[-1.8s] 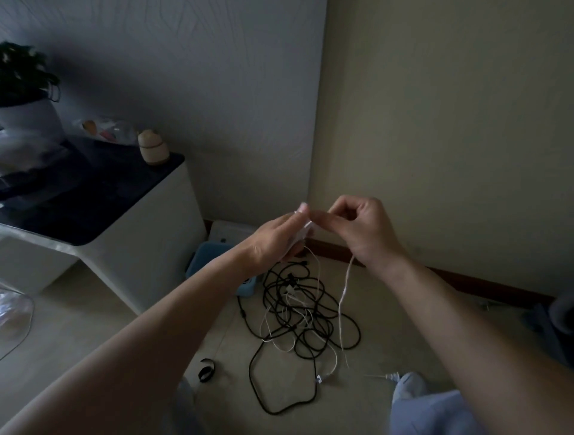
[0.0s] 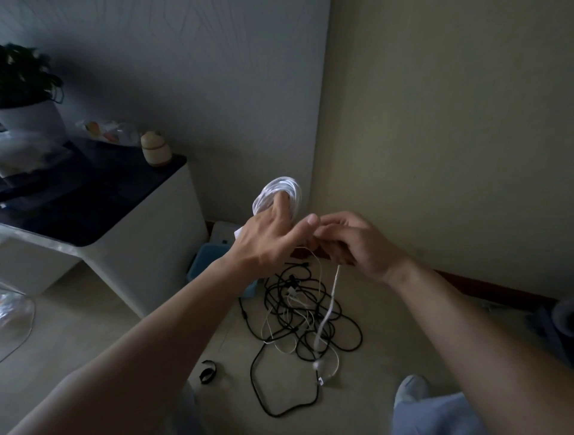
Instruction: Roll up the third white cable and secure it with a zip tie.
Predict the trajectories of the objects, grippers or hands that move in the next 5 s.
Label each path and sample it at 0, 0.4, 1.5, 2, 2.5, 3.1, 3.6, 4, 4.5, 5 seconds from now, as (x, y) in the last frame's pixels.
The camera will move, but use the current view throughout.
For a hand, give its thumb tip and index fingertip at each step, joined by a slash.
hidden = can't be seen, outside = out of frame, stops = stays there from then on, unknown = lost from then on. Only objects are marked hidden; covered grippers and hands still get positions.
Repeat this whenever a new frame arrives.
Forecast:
white power cable: (277, 197) (315, 236) (289, 202) (324, 237) (283, 213) (263, 199) (320, 220) (311, 254) (274, 271) (265, 272)
left hand: (310, 221)/(296, 214) (330, 223)/(321, 250) (319, 223)/(302, 227) (342, 250)/(326, 254) (269, 179)/(265, 201) (270, 172)/(281, 197) (330, 220)/(319, 246) (315, 235)/(312, 262) (292, 227)/(284, 259) (263, 241)/(266, 257)
right hand: (311, 227)/(309, 245) (330, 204)/(337, 218) (304, 236)/(311, 245) (337, 232)/(346, 229) (327, 229)/(331, 245) (291, 245)/(282, 255) (324, 227)/(333, 221) (317, 239)/(299, 226) (280, 235)/(271, 250) (259, 236)/(253, 245)

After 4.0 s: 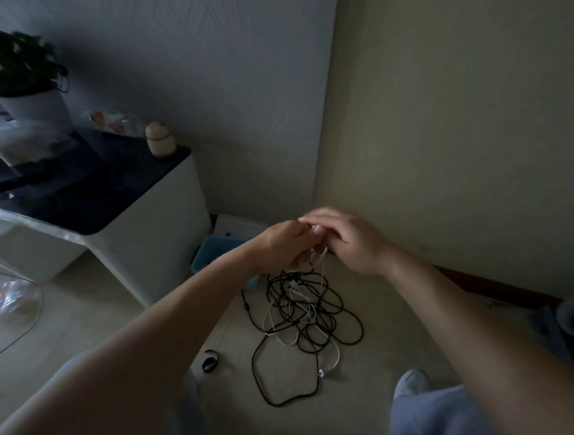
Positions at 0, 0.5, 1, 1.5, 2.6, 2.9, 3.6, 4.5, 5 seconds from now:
white power cable: (314, 246) (277, 262) (267, 263) (226, 286) (196, 310) (213, 282) (251, 232) (280, 229) (288, 232)
black cable tie strap: (210, 361) (210, 361) (210, 361) (210, 361) (208, 341) (235, 311) (291, 257) (290, 240) (299, 251)
left hand: (318, 227)/(315, 254) (296, 218)/(287, 250) (266, 232)/(269, 248) (230, 261)/(228, 273) (197, 293)/(198, 303) (214, 267)/(211, 275) (247, 210)/(251, 224) (276, 212)/(287, 218) (288, 214)/(297, 216)
right hand: (320, 232)/(302, 218) (283, 226)/(274, 241) (262, 227)/(256, 236) (224, 256)/(227, 259) (217, 339)/(223, 350) (237, 313)/(238, 317) (303, 253)/(290, 241) (290, 229)/(295, 233) (285, 228)/(302, 242)

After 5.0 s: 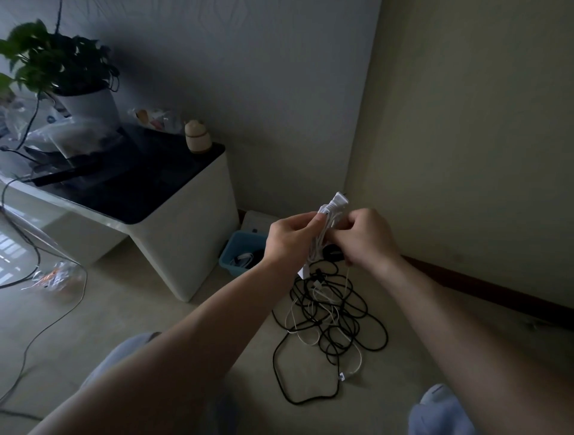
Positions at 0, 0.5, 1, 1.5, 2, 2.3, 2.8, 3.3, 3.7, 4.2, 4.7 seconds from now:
white power cable: (321, 231) (318, 236) (321, 240) (322, 248) (317, 248) stops
left hand: (323, 214)/(331, 216) (323, 218)/(329, 220) (328, 220)/(329, 219) (333, 224)/(333, 225) (324, 224)/(324, 224) (318, 225)/(323, 223) (319, 227)/(322, 228) (319, 238)/(318, 233) (323, 244)/(318, 236) (328, 242)/(321, 236) (313, 234)/(318, 240)
right hand: (318, 228)/(334, 242) (321, 235)/(314, 236) (320, 242)/(324, 234) (324, 246)/(323, 240) (323, 240)/(326, 235) (324, 243)/(327, 240) (320, 241)/(324, 234) (319, 246)/(320, 241) (320, 248)/(320, 243) (322, 248)/(323, 243) (330, 249)/(330, 245)

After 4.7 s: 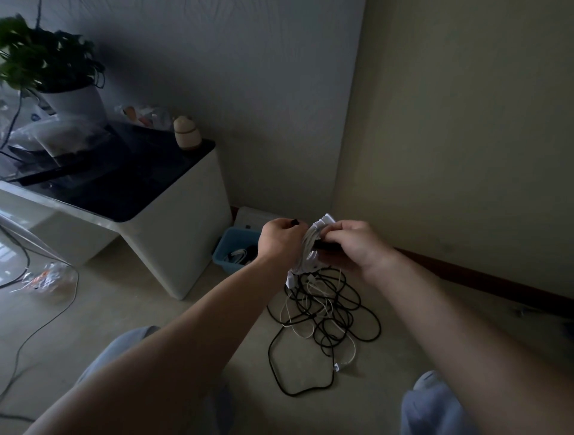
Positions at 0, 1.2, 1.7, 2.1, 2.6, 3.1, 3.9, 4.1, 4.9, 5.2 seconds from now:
white power cable: (309, 244) (315, 246) (318, 244) (320, 242) (321, 244) (319, 244) (328, 247) (322, 247) (326, 252) (327, 254)
black cable tie strap: (324, 245) (314, 221) (315, 223) (316, 224) (320, 229) (312, 226) (317, 232) (313, 230) (318, 232) (321, 232)
left hand: (303, 226)/(308, 233) (299, 216)/(304, 236) (299, 210)/(305, 218) (295, 209)/(302, 216) (305, 216)/(307, 218) (313, 224)/(310, 221) (312, 222)/(315, 234) (305, 218)/(311, 229) (314, 222)/(315, 228) (318, 224)/(319, 229)
right hand: (320, 241)/(320, 237) (317, 216)/(319, 231) (321, 217)/(324, 231) (322, 223)/(325, 234) (324, 225)/(328, 240) (315, 229)/(323, 238) (327, 234)/(327, 240) (320, 233)/(322, 236) (321, 238)/(331, 245) (321, 245)/(333, 247)

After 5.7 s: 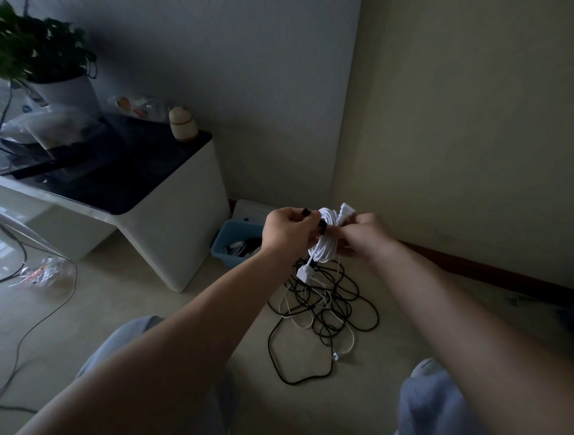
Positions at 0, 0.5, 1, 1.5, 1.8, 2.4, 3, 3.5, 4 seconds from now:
white power cable: (325, 238) (326, 233) (328, 230) (328, 220) (330, 222) (324, 231) (325, 234) (323, 234) (327, 238)
black cable tie strap: (320, 223) (319, 214) (329, 213) (338, 220) (331, 215) (327, 209) (328, 210) (325, 211) (329, 215)
left hand: (316, 214)/(316, 220) (314, 207)/(316, 214) (328, 220)/(325, 210) (335, 225)/(325, 206) (335, 220)/(324, 207) (324, 214)/(314, 200) (325, 214)/(321, 204) (320, 216)/(319, 205) (330, 215)/(323, 208)
right hand: (320, 234)/(329, 229) (323, 220)/(330, 218) (327, 219)/(329, 220) (342, 204)/(331, 210) (331, 218)/(330, 213) (327, 223)/(330, 216) (324, 225)/(331, 214) (326, 224)/(339, 221) (330, 231)/(333, 222)

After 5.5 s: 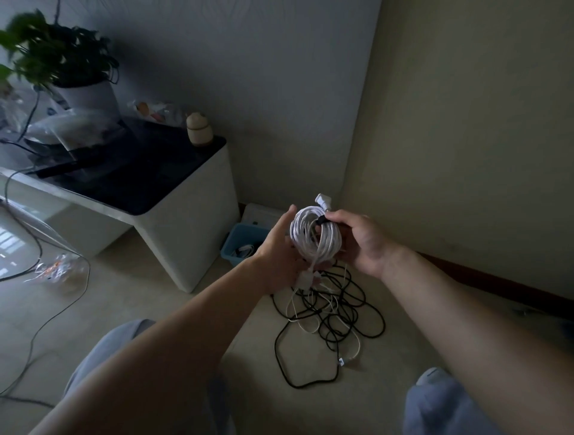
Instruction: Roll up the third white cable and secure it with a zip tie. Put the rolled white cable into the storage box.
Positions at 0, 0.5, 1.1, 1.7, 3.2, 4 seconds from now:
white power cable: (315, 234) (290, 229) (268, 214) (262, 239) (250, 248) (250, 248)
black cable tie strap: (321, 220) (301, 220) (279, 212) (269, 241) (259, 249) (259, 249)
left hand: (299, 210)/(332, 242) (303, 253)/(305, 239) (271, 235)/(268, 223) (260, 253)/(249, 230) (313, 289)/(311, 290) (329, 340)/(323, 332)
right hand: (322, 216)/(314, 222) (306, 220)/(294, 224) (281, 211)/(278, 211) (271, 240)/(269, 242) (337, 275)/(332, 280) (337, 337)/(335, 333)

